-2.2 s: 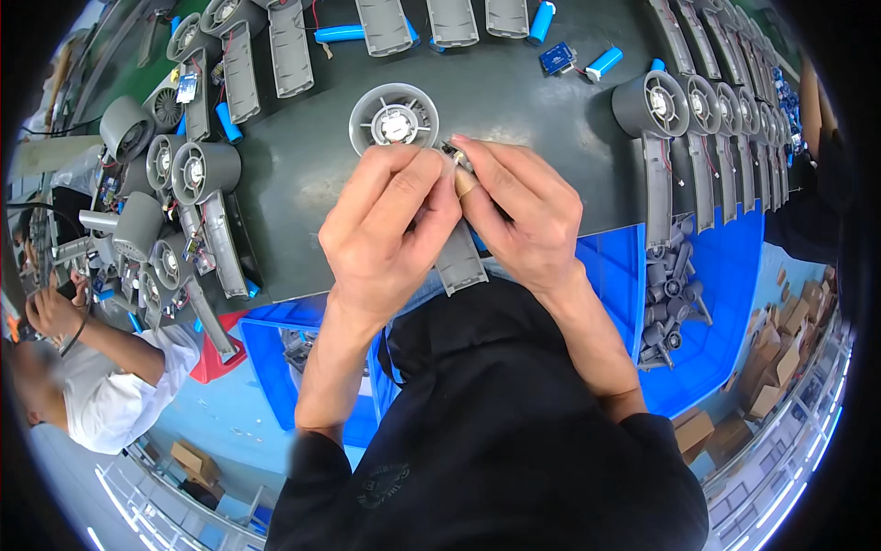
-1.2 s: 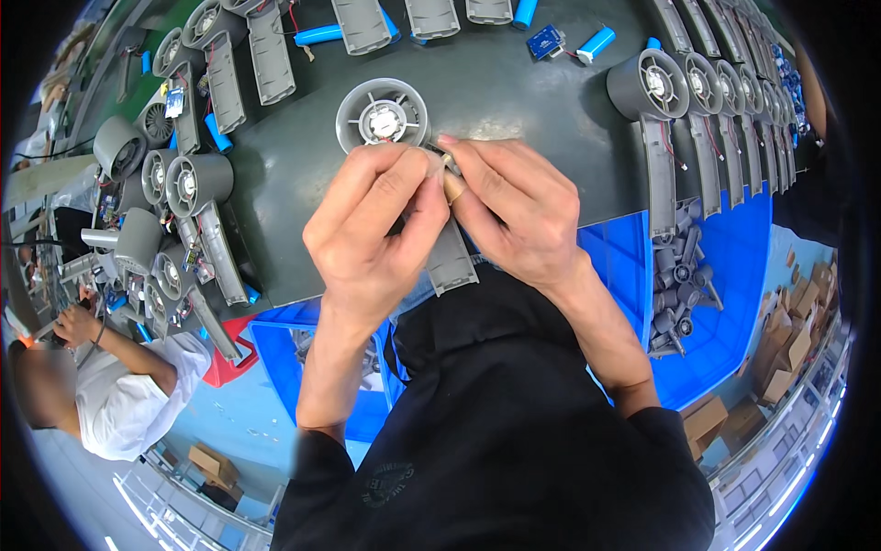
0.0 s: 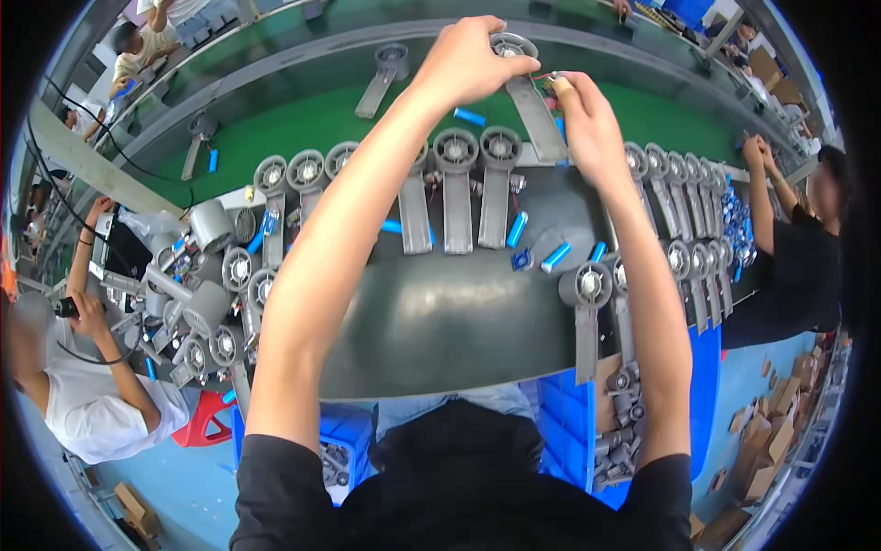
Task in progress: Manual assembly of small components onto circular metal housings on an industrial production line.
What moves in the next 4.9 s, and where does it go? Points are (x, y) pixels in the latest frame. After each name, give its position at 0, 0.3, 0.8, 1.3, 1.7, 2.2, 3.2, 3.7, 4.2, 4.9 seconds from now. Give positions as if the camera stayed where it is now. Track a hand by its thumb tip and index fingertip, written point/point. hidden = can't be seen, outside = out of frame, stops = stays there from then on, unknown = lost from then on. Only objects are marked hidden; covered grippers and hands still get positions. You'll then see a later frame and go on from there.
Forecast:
gray fan housing with handle: (522, 79) (498, 88) (469, 81) (469, 81) (469, 81) hidden hidden hidden hidden hidden
blue battery with wired circuit board: (559, 124) (532, 118) (491, 86) (491, 86) (491, 86) hidden hidden hidden hidden hidden
gray fan housing with handle: (383, 76) (383, 76) (356, 68) (408, 293) (415, 327) stops
blue battery with wired circuit board: (468, 116) (468, 116) (435, 120) (517, 265) (489, 361) (462, 366) (465, 373) (457, 348) (455, 338) (453, 369)
left hand: (526, 70)/(488, 31) (506, 73)/(488, 53) (384, 52)/(359, 31) (443, 265)/(407, 224) (421, 348)/(421, 326) (418, 349)/(427, 341) (427, 343)/(430, 339) (422, 342)/(423, 336) (426, 347)/(425, 340) (432, 350)/(429, 342)
right hand: (554, 85)/(543, 87) (526, 86)/(526, 90) (428, 109)/(420, 99) (533, 193)/(529, 183) (519, 340)/(506, 327) (480, 333)/(471, 330) (453, 331)/(444, 338) (465, 351)/(456, 317) (455, 345)/(457, 321) (454, 351)/(447, 323)

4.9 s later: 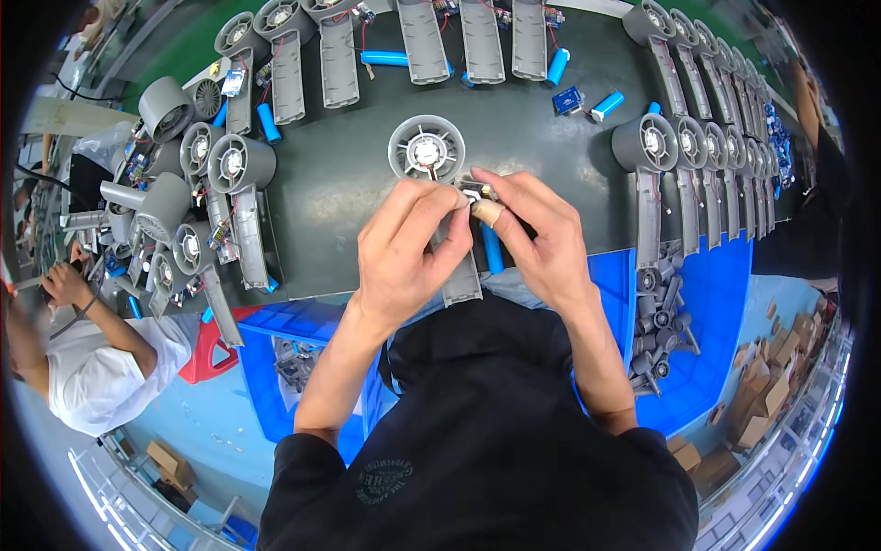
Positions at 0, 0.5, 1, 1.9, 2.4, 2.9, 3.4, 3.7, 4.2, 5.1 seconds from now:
gray fan housing with handle: (432, 174) (435, 179) (438, 179) (443, 179) (442, 180) (447, 178) (452, 179) (455, 178) (461, 177) (463, 200)
blue battery with wired circuit board: (489, 237) (487, 225) (487, 217) (493, 208) (491, 208) (498, 208) (502, 206) (503, 207) (511, 213) (511, 252)
left hand: (458, 212)/(455, 197) (457, 209)/(455, 198) (459, 210)/(454, 197) (458, 213)/(459, 202) (456, 214)/(459, 201) (458, 214)/(461, 200) (455, 215)/(461, 200) (457, 217)/(463, 202) (456, 218)/(461, 201) (452, 196)/(430, 115)
right hand: (486, 214)/(476, 175) (483, 212)/(474, 179) (476, 212)/(471, 177) (478, 213)/(476, 181) (477, 216)/(473, 184) (478, 216)/(475, 186) (477, 217)/(474, 190) (478, 220)/(476, 191) (478, 223)/(477, 196) (501, 222)/(493, 189)

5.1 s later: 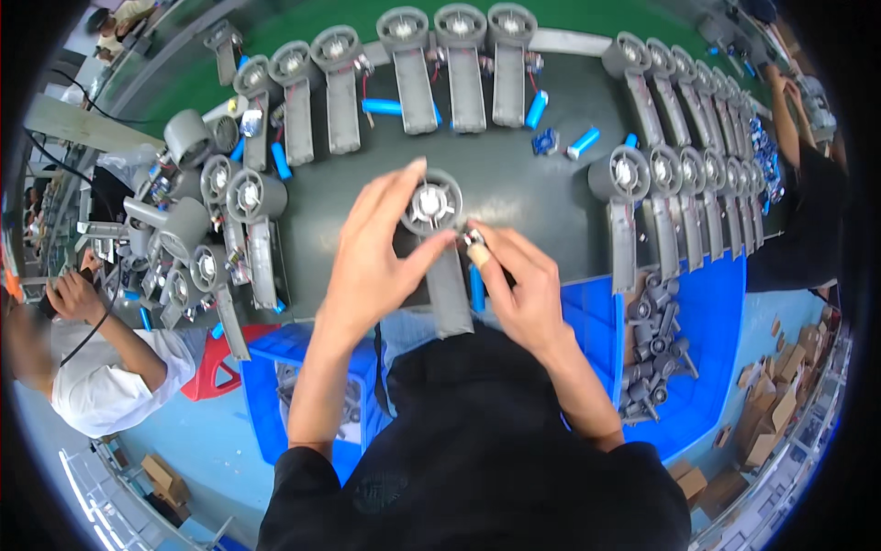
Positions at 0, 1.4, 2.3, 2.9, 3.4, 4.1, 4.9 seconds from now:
gray fan housing with handle: (438, 234) outside stops
blue battery with wired circuit board: (476, 275) (366, 10) stops
gray fan housing with handle: (622, 201) (622, 201) (614, 227) (501, 213) (479, 216) (468, 196) (466, 186)
bunch of blue batteries with circuit boards: hidden (766, 170) (764, 158) (804, 164) (780, 145) (587, 159) (589, 160)
left hand: (440, 232)/(420, 162) (576, 61)/(570, 34) (593, 224)/(603, 161) (473, 223)/(473, 145) (465, 222)/(459, 140) (462, 204)/(466, 136) (477, 210)/(477, 196)
right hand: (484, 255)/(478, 225) (742, 157)/(771, 170) (745, 150)/(766, 161) (813, 152)/(808, 163) (808, 138)/(790, 120) (601, 180)/(613, 152) (598, 203)/(601, 175)

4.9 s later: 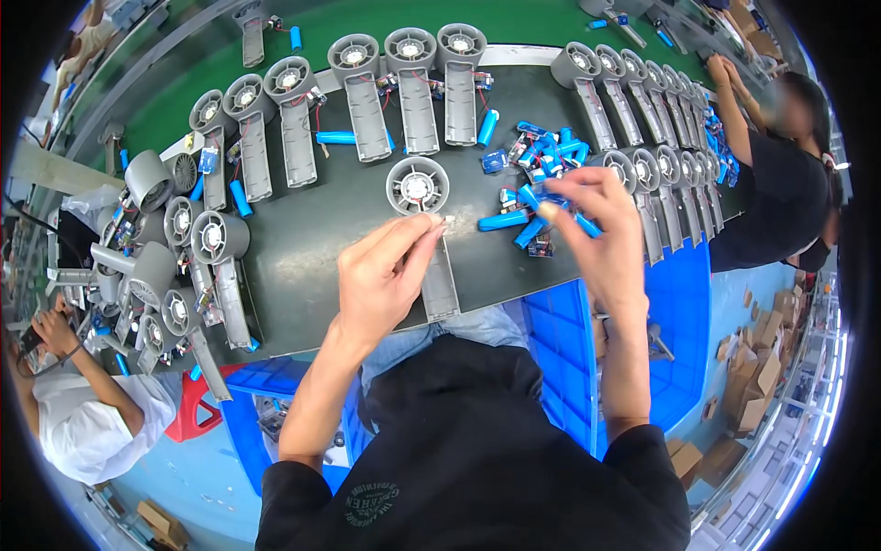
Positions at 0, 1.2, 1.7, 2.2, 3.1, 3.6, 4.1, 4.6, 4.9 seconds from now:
gray fan housing with handle: (423, 211) (430, 215) (435, 221) (434, 219) (429, 225) (432, 222) (432, 222) (444, 238) (448, 220)
blue battery with wired circuit board: (540, 201) (471, 248) (478, 255) (471, 263) (464, 246) (464, 246) (464, 250) (476, 258) (482, 230)
left hand: (435, 233)/(434, 220) (444, 243)/(446, 232) (449, 251)/(452, 240) (445, 249)/(446, 238) (447, 247)/(450, 241) (449, 250)/(454, 241) (450, 253)/(456, 242) (440, 247)/(440, 206) (452, 213)/(420, 131)
right hand: (555, 213)/(555, 185) (472, 253)/(465, 207) (493, 247)/(492, 225) (472, 260)/(466, 230) (464, 256)/(465, 225) (462, 256)/(466, 226) (463, 259)/(465, 232) (469, 260)/(474, 232) (496, 236)/(488, 209)

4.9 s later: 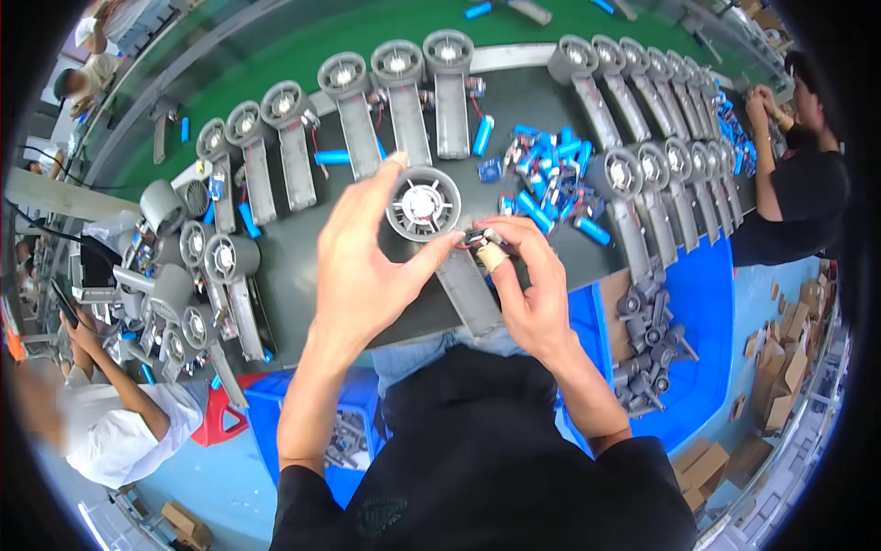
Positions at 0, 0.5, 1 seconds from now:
gray fan housing with handle: (439, 237) (320, 14) (289, 4)
blue battery with wired circuit board: (479, 242) (356, 26) (336, 50)
left hand: (446, 229)/(407, 150) (322, 1)/outside outside
right hand: (494, 248)/(484, 222) (344, 5)/(354, 7) (552, 31)/(580, 43)

